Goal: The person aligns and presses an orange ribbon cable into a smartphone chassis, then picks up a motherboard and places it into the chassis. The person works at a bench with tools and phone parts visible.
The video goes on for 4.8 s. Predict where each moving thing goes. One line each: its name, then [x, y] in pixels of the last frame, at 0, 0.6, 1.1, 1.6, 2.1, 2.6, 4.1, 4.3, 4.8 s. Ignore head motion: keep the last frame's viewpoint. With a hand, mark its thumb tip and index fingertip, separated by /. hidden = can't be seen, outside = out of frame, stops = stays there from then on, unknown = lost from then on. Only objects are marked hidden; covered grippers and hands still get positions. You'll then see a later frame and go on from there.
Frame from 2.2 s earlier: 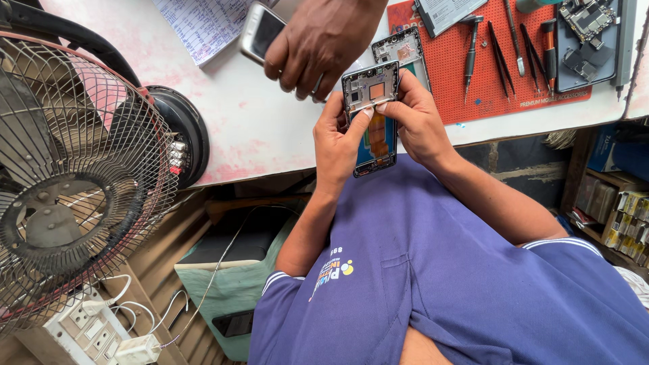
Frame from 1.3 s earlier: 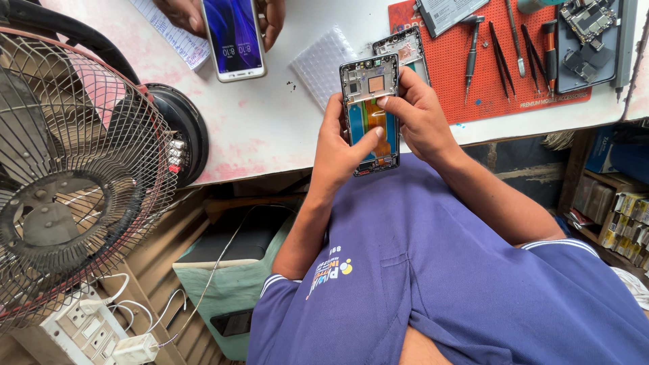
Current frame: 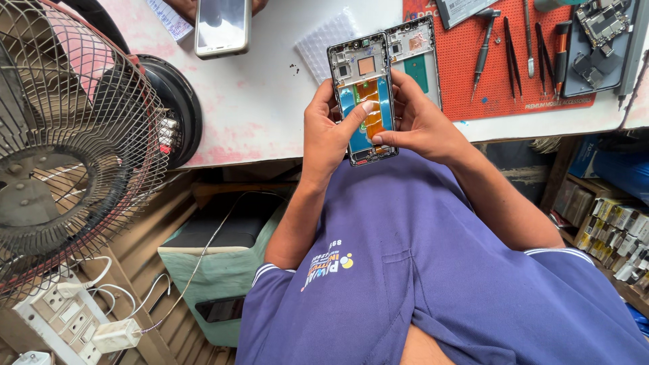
phone chassis with blue interior and orange ribbon cable: [364, 101] [369, 105] [370, 108] [375, 115] [376, 112] [372, 118] [441, 145] [455, 146] [505, 139]
phone motherboard: [604, 22] [604, 22] [604, 22] [604, 22] [604, 22] [604, 22] [648, 5] outside outside
left hand: [370, 104]/[360, 82] [370, 106]/[362, 80] [369, 104]/[367, 84] [371, 104]/[373, 84] [371, 101]/[372, 85] [366, 108]/[366, 91] [438, 135]/[420, 86] [451, 134]/[434, 86] [501, 131]/[481, 67]
right hand: [377, 141]/[381, 70] [376, 127]/[377, 99] [379, 117]/[374, 100] [387, 102]/[378, 105] [388, 97]/[378, 103] [382, 107]/[375, 114] [622, 18]/outside [645, 10]/outside outside

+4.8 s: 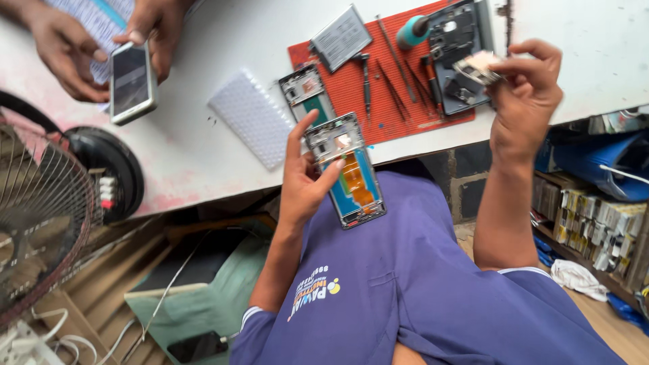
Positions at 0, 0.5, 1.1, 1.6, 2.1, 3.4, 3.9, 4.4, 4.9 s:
phone chassis with blue interior and orange ribbon cable: [346, 171] [351, 206] [351, 253] [358, 173] [350, 171] stops
phone motherboard: [479, 68] [457, 86] [464, 62] [373, 107] [396, 70] [335, 143] stops
left hand: [339, 165]/[311, 114] [346, 217]/[316, 159] [340, 256]/[297, 210] [353, 166]/[330, 113] [345, 163]/[320, 114] [312, 141]/[331, 115] stops
right hand: [482, 71]/[494, 64] [470, 98]/[483, 78] [472, 62]/[492, 31] [394, 99]/[386, 76] [424, 78]/[425, 71] [359, 134]/[336, 122] [362, 132]/[339, 124] [359, 133]/[337, 125] [359, 136]/[338, 130]

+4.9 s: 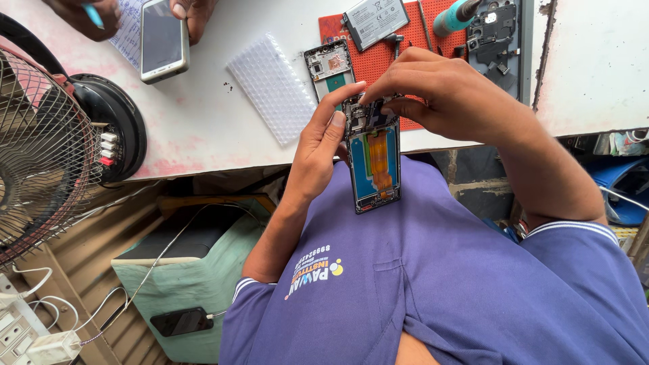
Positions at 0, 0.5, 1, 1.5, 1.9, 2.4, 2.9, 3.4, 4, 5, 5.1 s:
phone motherboard: [369, 114] [365, 114] [363, 113] [362, 114] [364, 111] [362, 111] [363, 112] [363, 113] [373, 114] [381, 124] [381, 124]
left hand: [339, 112]/[359, 87] [362, 128]/[356, 91] [354, 129]/[348, 95] [354, 129]/[347, 95] [357, 125]/[350, 93] [362, 120]/[350, 93] [363, 121]/[351, 94] [363, 120]/[352, 95] [373, 124]/[363, 93] [372, 118]/[372, 108] [372, 122]/[372, 108]
right hand: [388, 111]/[368, 100] [388, 109]/[378, 97] [401, 102]/[402, 87] [416, 115]/[420, 100] [396, 130]/[396, 108] [401, 127]/[397, 116] [400, 131]/[402, 117] [404, 131]/[402, 115] [392, 114]/[387, 88] [382, 115]/[393, 98] [384, 114]/[393, 99]

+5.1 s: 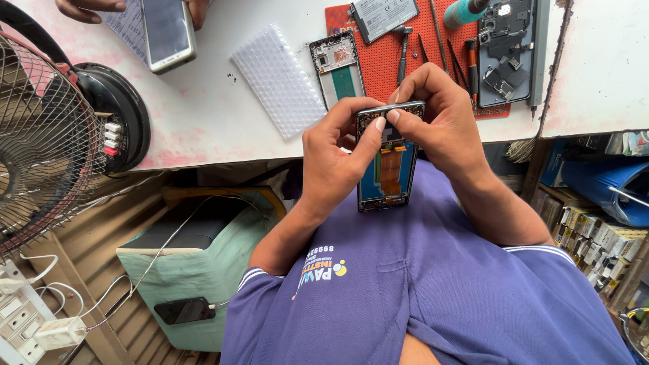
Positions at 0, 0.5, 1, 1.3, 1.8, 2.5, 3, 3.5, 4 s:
phone chassis with blue interior and orange ribbon cable: [387, 155] [386, 158] [386, 161] [387, 162] [382, 159] [383, 158] [380, 155] [377, 149] [373, 150]
phone motherboard: [389, 124] [387, 127] [388, 131] [387, 130] [380, 124] [381, 124] [381, 120] [422, 98] [427, 95]
left hand: [380, 123]/[380, 107] [373, 127]/[378, 108] [379, 142]/[378, 105] [378, 152]/[373, 103] [371, 143]/[369, 105] [357, 164]/[369, 95] [357, 156]/[370, 93] [355, 149]/[365, 90] [356, 139]/[357, 85]
right hand: [392, 114]/[403, 98] [395, 124]/[403, 101] [397, 128]/[405, 104] [402, 133]/[404, 104] [432, 113]/[434, 90] [374, 155]/[371, 138] [379, 146]/[379, 133] [443, 112]/[438, 100] [457, 103]/[460, 90]

